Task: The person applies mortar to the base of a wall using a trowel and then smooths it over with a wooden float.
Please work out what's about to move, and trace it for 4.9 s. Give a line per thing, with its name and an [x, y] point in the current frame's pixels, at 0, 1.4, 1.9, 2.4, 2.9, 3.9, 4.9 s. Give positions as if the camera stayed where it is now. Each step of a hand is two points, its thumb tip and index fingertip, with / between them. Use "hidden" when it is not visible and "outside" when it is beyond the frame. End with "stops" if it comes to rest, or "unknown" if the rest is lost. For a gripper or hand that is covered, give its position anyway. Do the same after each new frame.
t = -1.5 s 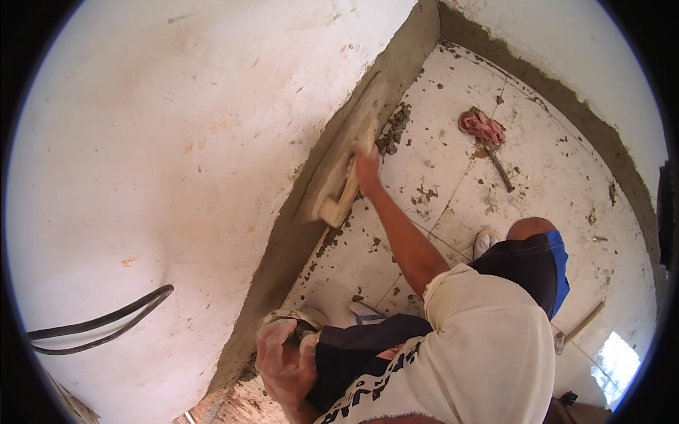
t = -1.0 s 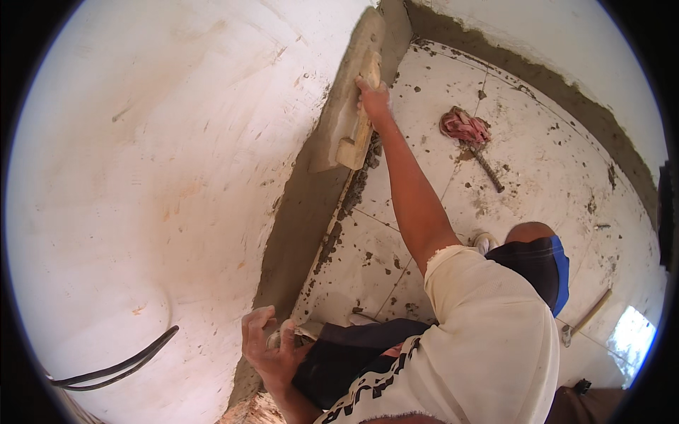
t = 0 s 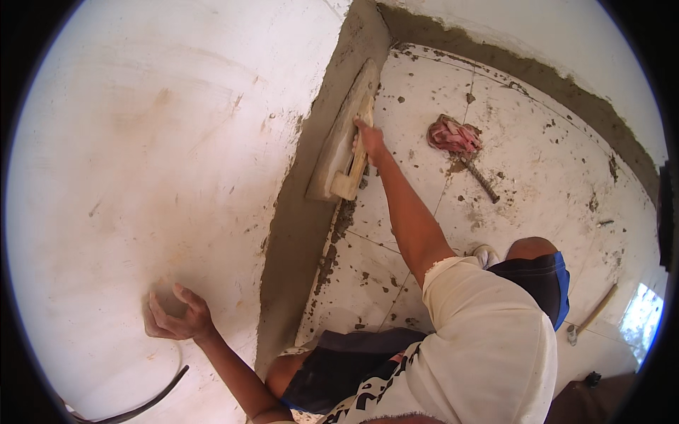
wooden float: [348, 136] [342, 161] [365, 91] [355, 77] [338, 65] [335, 72] [339, 64]
left hand: [170, 283]/[152, 292] [176, 280]/[144, 288] [123, 207]/[82, 201] [129, 201]/[84, 190] [135, 198]/[85, 186] [138, 196]/[90, 183] [138, 196]/[91, 182]
right hand: [354, 117]/[355, 128] [349, 146]/[351, 156] [376, 74]/[373, 88] [361, 65]/[360, 77] [343, 47]/[348, 65] [343, 55]/[347, 73] [348, 43]/[349, 61]

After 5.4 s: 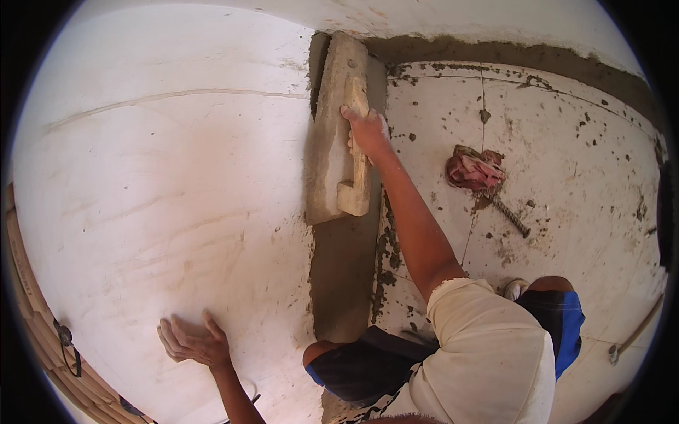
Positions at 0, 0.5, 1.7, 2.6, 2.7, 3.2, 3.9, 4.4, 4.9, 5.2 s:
wooden float: [338, 130] [331, 135] [337, 190] [347, 131] [342, 132] [329, 191] [370, 178] [367, 217] [372, 174] [338, 229]
right hand: [340, 111]/[355, 120] [326, 110]/[344, 118] [335, 185]/[359, 174] [350, 114]/[358, 120] [343, 113]/[353, 120] [329, 182]/[350, 172] [375, 159]/[378, 167] [373, 207]/[376, 206] [377, 153]/[379, 160] [345, 208]/[350, 208]

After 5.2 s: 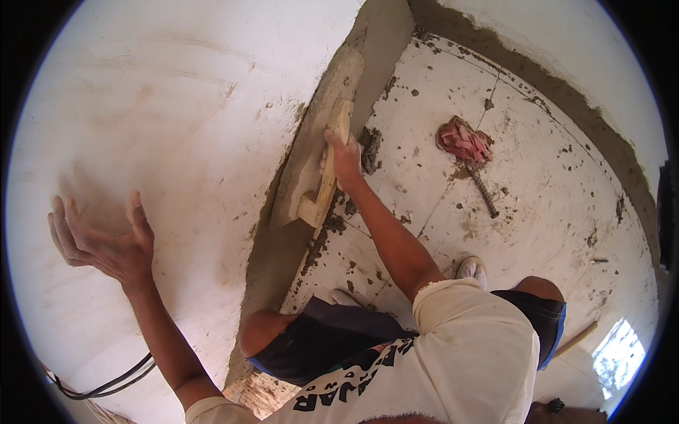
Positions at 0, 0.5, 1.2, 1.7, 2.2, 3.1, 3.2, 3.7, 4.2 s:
wooden float: [321, 143] [372, 96] [324, 225] [325, 262] [334, 252] [350, 267] [346, 278] stops
mortar bucket: hidden hidden [285, 340] [285, 340] [285, 340] [301, 322] [301, 332] [297, 337] [295, 339]
metal trowel with wooden handle: hidden hidden hidden [302, 347] [302, 347] [302, 347] [302, 347] [314, 340] [282, 335]
left hand: [134, 184]/[68, 192] [136, 184]/[66, 194] [132, 199]/[70, 206] unknown
right hand: [330, 127]/[331, 132] [386, 75]/[382, 86] [328, 221]/[329, 224] [325, 263]/[325, 263] [339, 243]/[339, 247] [338, 268]/[342, 262] [313, 305]/[316, 295] [330, 333]/[327, 318] [302, 323]/[290, 311]

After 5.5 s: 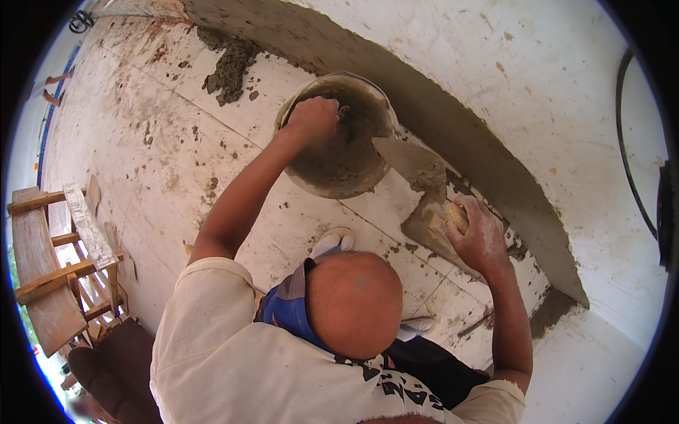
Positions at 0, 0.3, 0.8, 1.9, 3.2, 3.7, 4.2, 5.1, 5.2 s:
mortar bucket: [339, 137] [339, 137] [339, 137] [339, 137] [339, 137] [339, 137] [380, 153] [381, 159] [387, 161]
metal trowel with wooden handle: [431, 183] [426, 173] [436, 165] [454, 158] [510, 207] [399, 144] [435, 153] [413, 191] [401, 188]
mortar-covered scrap of debris: [344, 112] [342, 101] [339, 63] hidden hidden hidden hidden hidden hidden
left hand: [335, 117]/[329, 116] [334, 110]/[327, 109] [333, 74]/[325, 68] unknown
right hand: [452, 225]/[460, 201] [449, 219]/[456, 195] [449, 203]/[458, 180] [471, 193]/[480, 167] [497, 254]/[512, 234] [449, 185]/[452, 163] [438, 167]/[439, 167] [430, 197]/[431, 188] [420, 209]/[422, 195]

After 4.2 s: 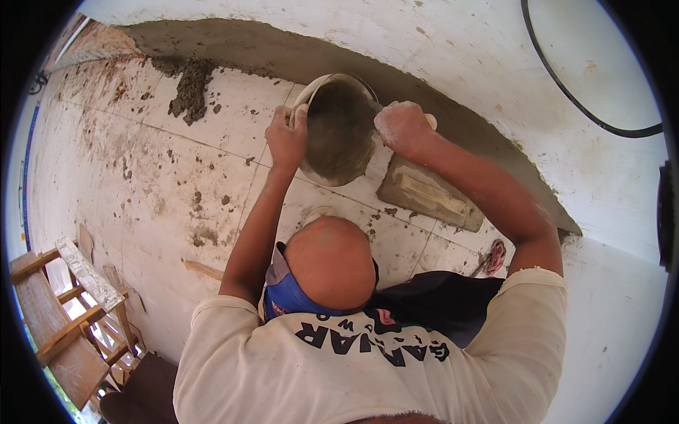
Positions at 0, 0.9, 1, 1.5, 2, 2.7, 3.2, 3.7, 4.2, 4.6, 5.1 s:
mortar bucket: [335, 130] [340, 136] [344, 137] [316, 137] [423, 225] stops
metal trowel with wooden handle: [384, 119] [374, 158] [363, 158] [362, 163] [404, 156] [476, 207] [488, 174] [482, 185] [497, 174] [511, 183] [535, 208]
left hand: [302, 106]/[293, 117] [309, 114]/[298, 123] [314, 114]/[304, 122] [277, 115]/[273, 126] [225, 113]/[218, 118] [475, 118]/[467, 113] [522, 287]/[528, 266] [477, 253]/[486, 248] [482, 236]/[489, 230] [486, 239]/[491, 233] [486, 233]/[496, 225]
right hand: [391, 131]/[393, 131] [392, 160]/[392, 153] [387, 174]/[386, 161] [394, 182]/[389, 171] [406, 188]/[405, 172] [460, 198]/[460, 197] [479, 164]/[479, 169] [474, 180]/[471, 177] [486, 169]/[483, 166] [498, 180]/[497, 176] [528, 204]/[528, 200]

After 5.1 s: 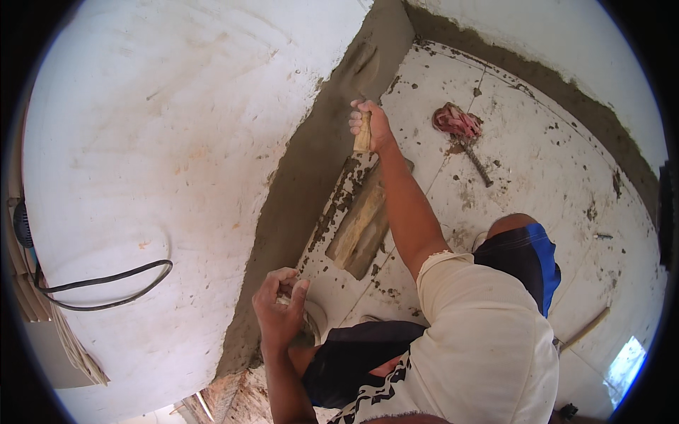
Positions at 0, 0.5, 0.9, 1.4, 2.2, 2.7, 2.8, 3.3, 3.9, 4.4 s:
metal trowel with wooden handle: [364, 90] [353, 87] [357, 85] [362, 75] [351, 92] [341, 111] [338, 118] [334, 119] [370, 49] [333, 152]
left hand: [303, 282]/[294, 274] [304, 285]/[294, 277] [308, 279]/[299, 269] [311, 283]/[296, 263] [309, 287]/[293, 267] [312, 293]/[294, 272] [311, 291]/[294, 270] [308, 295]/[291, 274] [306, 294]/[289, 273] [299, 300]/[282, 280]
right hand: [360, 105]/[355, 105] [340, 103]/[343, 104] [349, 106]/[348, 107] [351, 91]/[354, 91] [344, 110]/[346, 111] [332, 133]/[334, 134] [330, 139]/[331, 141] [329, 145]/[328, 145] [359, 61]/[360, 65] [325, 175]/[332, 165]

